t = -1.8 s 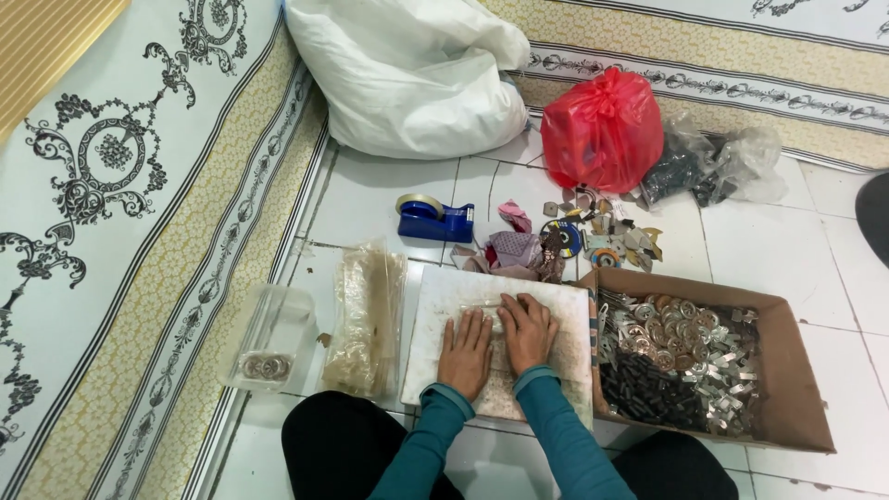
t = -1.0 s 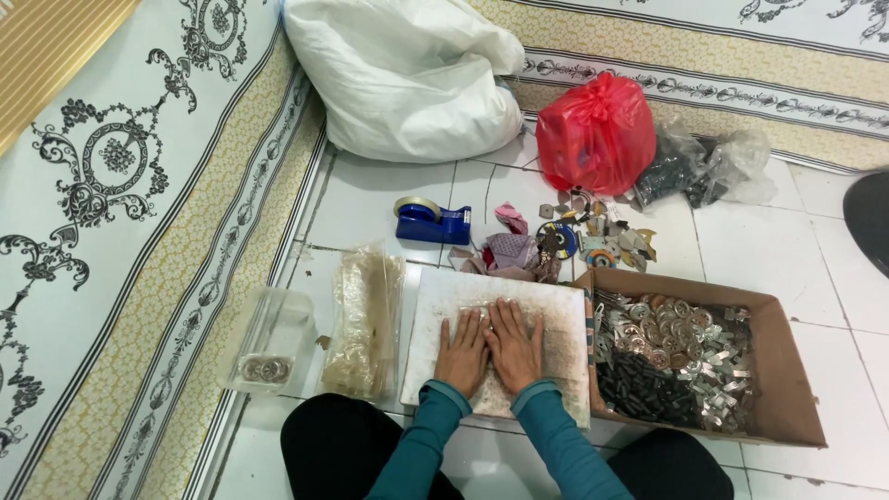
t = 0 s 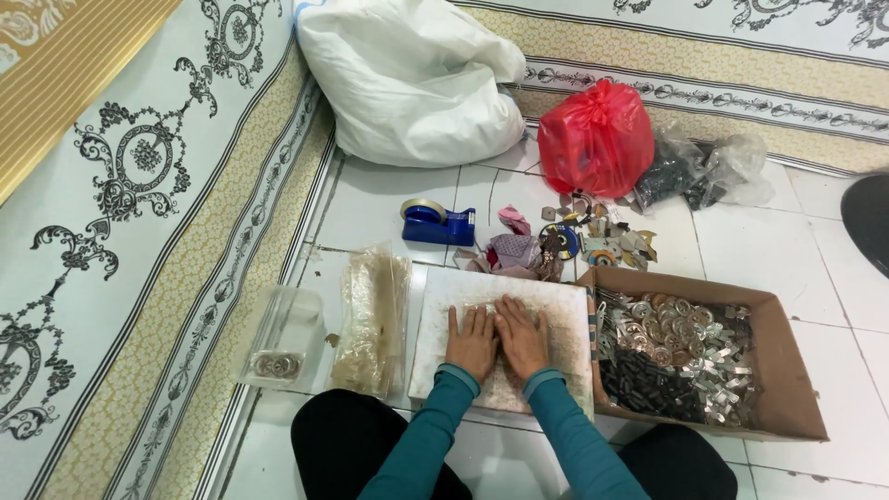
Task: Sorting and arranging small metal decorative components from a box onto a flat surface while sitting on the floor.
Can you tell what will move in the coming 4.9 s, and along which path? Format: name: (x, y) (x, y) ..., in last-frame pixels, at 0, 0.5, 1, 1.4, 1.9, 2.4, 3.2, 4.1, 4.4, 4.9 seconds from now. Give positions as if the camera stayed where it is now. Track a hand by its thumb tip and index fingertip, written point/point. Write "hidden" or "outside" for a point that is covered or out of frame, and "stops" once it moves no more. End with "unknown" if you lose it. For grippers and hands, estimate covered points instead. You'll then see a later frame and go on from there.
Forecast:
right hand: (496, 317)/(496, 300) (529, 259)/(529, 257) (490, 218)/(485, 215) (480, 213)/(469, 212) (472, 212)/(462, 214) (468, 217)/(469, 218) (468, 203)/(473, 210) (484, 216)/(482, 218) (482, 215)/(482, 218) (475, 217)/(482, 215)

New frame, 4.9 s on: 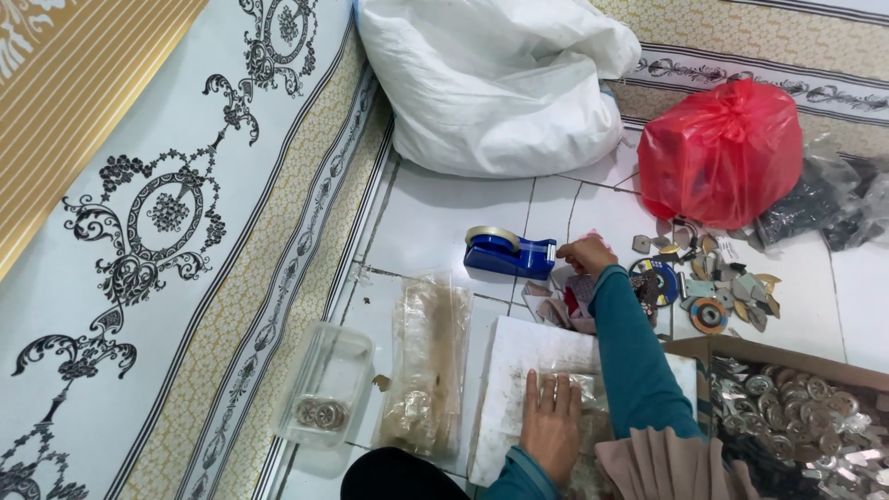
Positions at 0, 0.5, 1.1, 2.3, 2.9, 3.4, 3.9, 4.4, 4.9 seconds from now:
strip of clear tape: (554, 250) (559, 253) (579, 255) (582, 372) (574, 379) (574, 382) hidden hidden hidden
left hand: (579, 418)/(578, 385) (581, 418)/(577, 385) (578, 420)/(578, 382) (558, 409)/(574, 385) (554, 417)/(571, 391) (555, 414)/(571, 394) (567, 417)/(581, 388) (569, 415)/(582, 388) (567, 394)/(578, 384)
right hand: (556, 253)/(566, 253) (554, 255)/(577, 247) (577, 245)/(577, 245) (584, 379)/(594, 363) (586, 385)/(594, 365) (576, 385)/(597, 373) (584, 371)/(593, 374) (584, 359)/(597, 354) (585, 416)/(581, 377)

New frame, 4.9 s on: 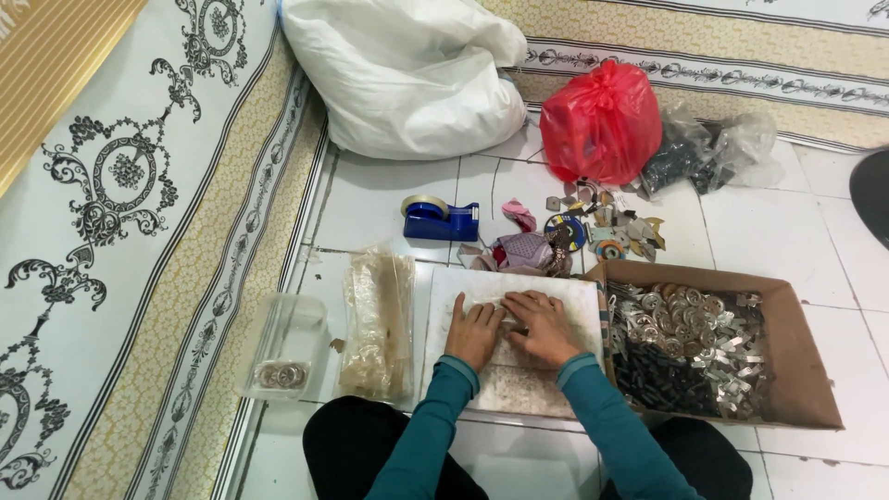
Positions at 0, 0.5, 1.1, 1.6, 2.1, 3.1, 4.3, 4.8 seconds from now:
clear plastic packet of metal discs: (503, 314) (506, 316) (514, 330) (477, 326) (308, 330) (284, 333) (279, 349) (279, 349)
left hand: (494, 322)/(502, 311) (501, 314)/(501, 299) (504, 301)/(503, 319) (465, 297)/(467, 316) (306, 313)/(294, 305) (275, 333)/(274, 331) (386, 323)/(390, 311) (608, 340)/(616, 316)
right hand: (508, 334)/(503, 304) (514, 306)/(506, 302) (509, 307)/(511, 306) (490, 313)/(488, 293) (321, 325)/(315, 309) (304, 333)/(302, 332) (398, 315)/(392, 304) (648, 328)/(644, 316)

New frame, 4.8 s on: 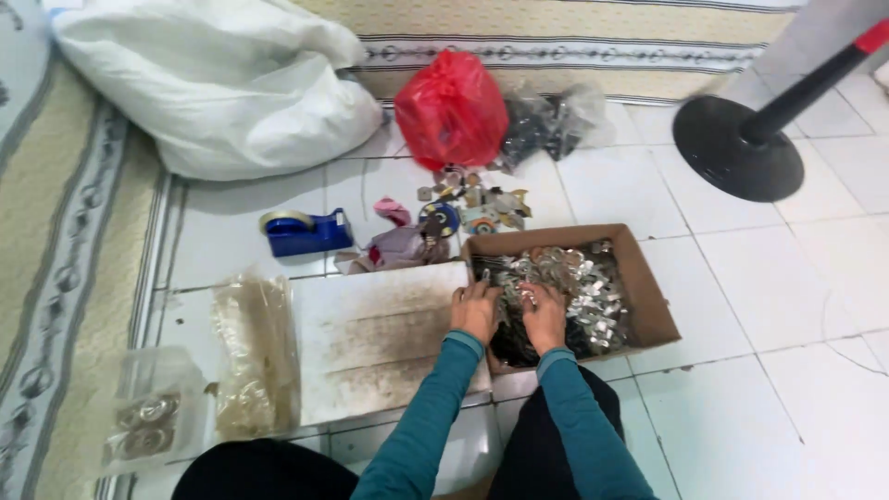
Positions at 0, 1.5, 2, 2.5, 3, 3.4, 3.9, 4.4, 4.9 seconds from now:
round silver metal ornament: hidden (504, 266) (389, 292) stops
left hand: (496, 314)/(499, 290) (498, 270)/(491, 267) (382, 292)/(376, 293) (418, 279)/(416, 271) (549, 287)/(547, 275) (551, 280)/(548, 276) (509, 260)/(507, 252) (518, 262)/(518, 259) (503, 273)/(501, 273)
right hand: (526, 295)/(522, 285) (504, 272)/(508, 264) (394, 290)/(396, 286) (448, 265)/(451, 261) (560, 284)/(567, 272) (556, 280)/(563, 275) (518, 262)/(524, 258) (540, 259)/(545, 253) (514, 267)/(517, 262)

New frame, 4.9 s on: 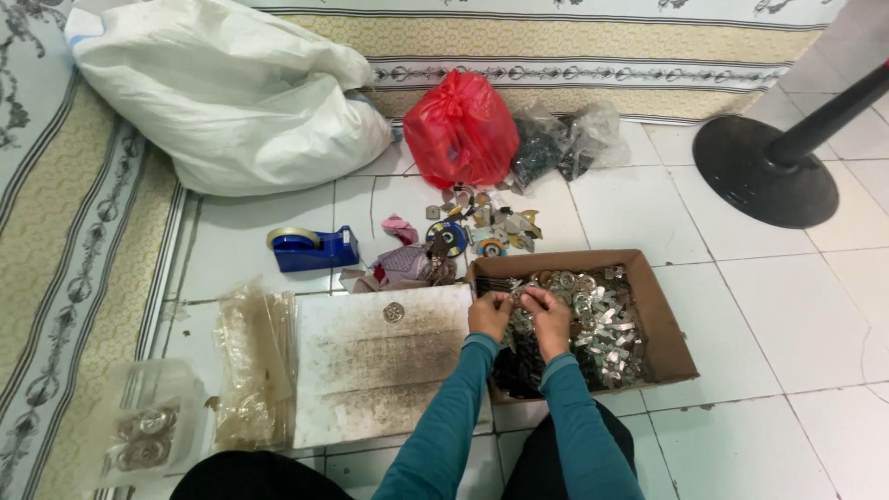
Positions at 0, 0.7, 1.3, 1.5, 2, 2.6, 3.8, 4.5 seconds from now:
round silver metal ornament: (517, 296) (394, 334) stops
round silver metal ornament: hidden hidden hidden hidden (566, 320) (557, 306) (399, 343) (395, 348)
left hand: (509, 298)/(507, 298) (385, 333)/(382, 335) (396, 326)/(389, 328) (471, 303)/(470, 300) (551, 321)/(559, 306) (545, 310)/(547, 305) (392, 341)/(394, 336) (553, 333)/(554, 315)
right hand: (521, 293)/(524, 288) (401, 327)/(407, 323) (420, 316)/(426, 314) (511, 298)/(515, 293) (561, 328)/(569, 320) (557, 306)/(558, 302) (405, 336)/(410, 329) (569, 323)/(576, 319)

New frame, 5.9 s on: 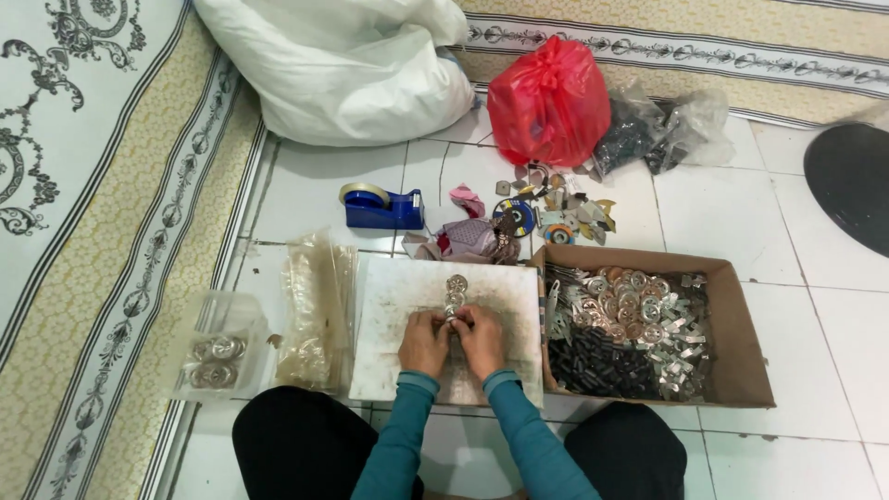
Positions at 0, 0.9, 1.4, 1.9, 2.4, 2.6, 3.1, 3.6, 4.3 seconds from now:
round silver metal ornament: hidden hidden (631, 315) (561, 277) (449, 331) (451, 330) (450, 338) stops
round silver metal ornament: hidden hidden hidden hidden hidden hidden hidden (644, 310) (621, 281)
left hand: (447, 327)/(439, 321) (622, 327)/(623, 311) (617, 323)/(619, 309) (556, 285)/(552, 271) (443, 340)/(440, 329) (445, 340)/(441, 328) (499, 315)/(500, 310) (627, 314)/(631, 302) (615, 285)/(612, 283)
right hand: (452, 323)/(458, 314) (633, 321)/(643, 316) (632, 319)/(637, 319) (564, 285)/(571, 281) (450, 336)/(458, 328) (452, 333)/(460, 328) (509, 314)/(513, 311) (642, 314)/(652, 302) (627, 286)/(629, 281)

